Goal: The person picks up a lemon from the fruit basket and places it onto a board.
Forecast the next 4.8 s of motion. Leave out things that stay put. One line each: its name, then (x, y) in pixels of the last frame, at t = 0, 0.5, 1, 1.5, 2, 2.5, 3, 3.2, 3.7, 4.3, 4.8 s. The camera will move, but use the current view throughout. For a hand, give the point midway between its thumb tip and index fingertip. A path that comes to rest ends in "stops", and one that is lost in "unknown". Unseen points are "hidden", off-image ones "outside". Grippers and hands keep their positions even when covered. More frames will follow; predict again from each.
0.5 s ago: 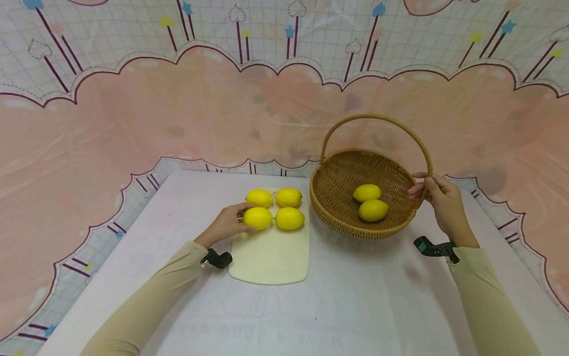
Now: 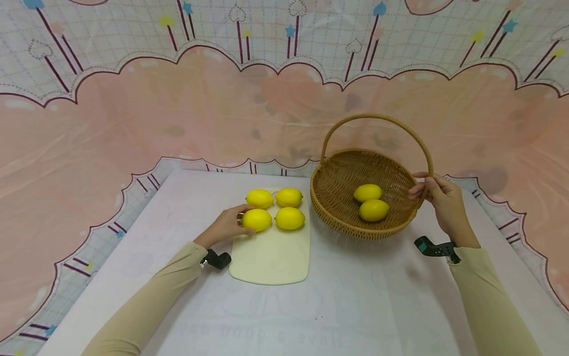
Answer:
left hand: (251, 220) (250, 219) (249, 218) (251, 218) (252, 217) (252, 217) (250, 216) (247, 212) (254, 195) (299, 169) (340, 164)

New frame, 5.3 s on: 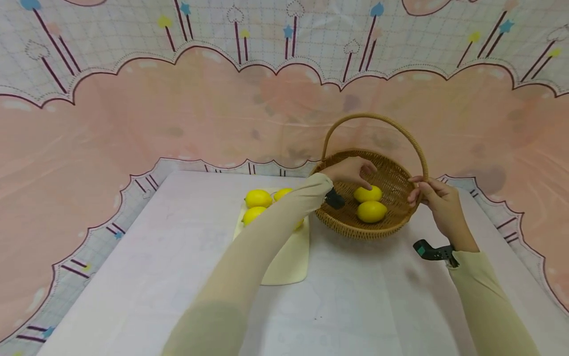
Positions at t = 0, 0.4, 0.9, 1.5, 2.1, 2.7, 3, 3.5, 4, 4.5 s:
left hand: (367, 181) (367, 190) (365, 203) (366, 207) (364, 209) (363, 213) (364, 215) (363, 218) (361, 223) (366, 218)

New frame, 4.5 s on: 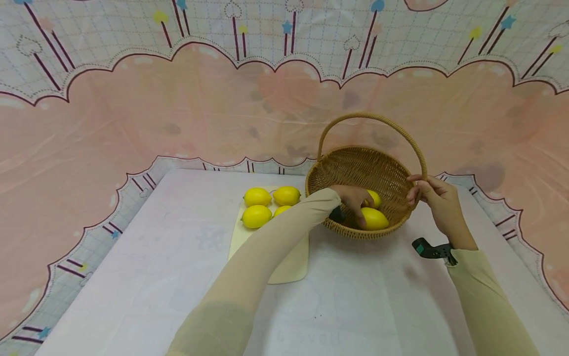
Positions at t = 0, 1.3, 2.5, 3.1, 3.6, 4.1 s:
yellow lemon: (373, 220) (375, 210) (365, 188) (349, 185) (324, 187) (306, 199)
left hand: (365, 216) (368, 211) (357, 189) (342, 185) (319, 189) (300, 199)

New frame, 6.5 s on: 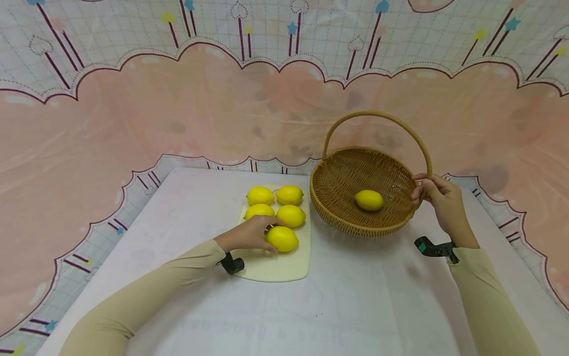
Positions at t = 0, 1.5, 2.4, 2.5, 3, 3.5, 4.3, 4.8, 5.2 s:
left hand: (276, 240) (279, 240) (271, 221) (272, 217) (285, 189) (318, 174) (360, 181) (363, 191) (363, 197)

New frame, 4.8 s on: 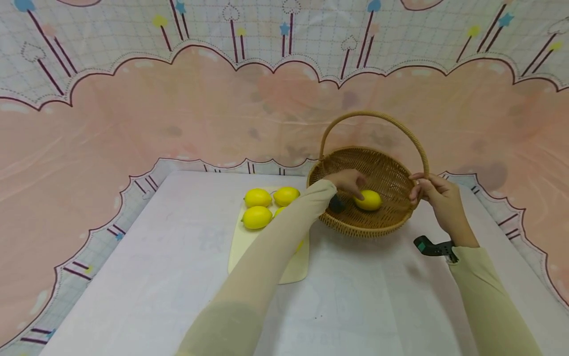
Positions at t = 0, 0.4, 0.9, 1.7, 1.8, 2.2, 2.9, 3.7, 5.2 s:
yellow lemon: (368, 201) (368, 202) (365, 216) (360, 212) (360, 211) (360, 210) (360, 212) (358, 219) (364, 212)
left hand: (360, 191) (361, 196) (359, 208) (362, 209) (361, 207) (355, 203) (352, 206) (352, 218) (359, 212)

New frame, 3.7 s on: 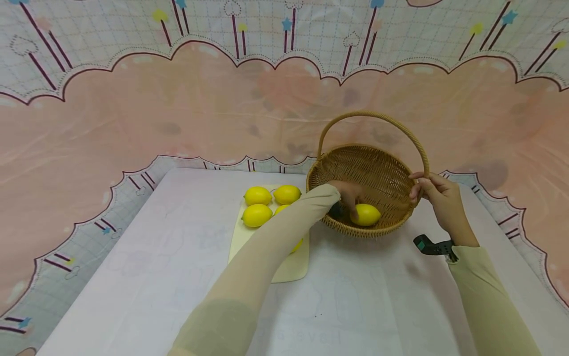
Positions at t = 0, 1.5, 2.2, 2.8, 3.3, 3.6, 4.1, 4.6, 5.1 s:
yellow lemon: (365, 215) (371, 208) (373, 184) (365, 174) (348, 170) (330, 174) (294, 183) (270, 195) (259, 210)
left hand: (356, 214) (363, 208) (366, 186) (359, 175) (341, 171) (323, 174) (287, 183) (263, 196) (252, 210)

